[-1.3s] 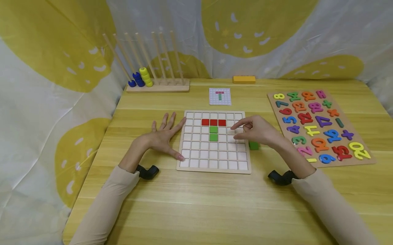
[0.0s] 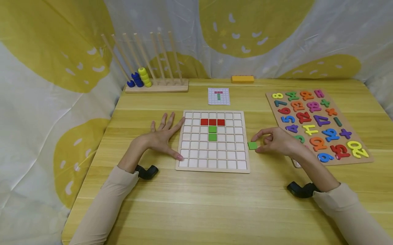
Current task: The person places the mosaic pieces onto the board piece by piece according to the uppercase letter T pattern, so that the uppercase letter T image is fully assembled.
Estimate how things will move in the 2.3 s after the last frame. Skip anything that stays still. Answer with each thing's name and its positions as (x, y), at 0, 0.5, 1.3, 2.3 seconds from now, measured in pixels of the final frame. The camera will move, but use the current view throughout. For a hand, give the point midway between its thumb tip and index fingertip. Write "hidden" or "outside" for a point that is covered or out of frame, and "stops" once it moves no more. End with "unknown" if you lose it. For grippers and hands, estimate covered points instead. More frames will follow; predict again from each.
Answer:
green square mosaic tile: (252, 145) (254, 139) (217, 144) hidden
right hand: (250, 146) (251, 140) (215, 146) unknown

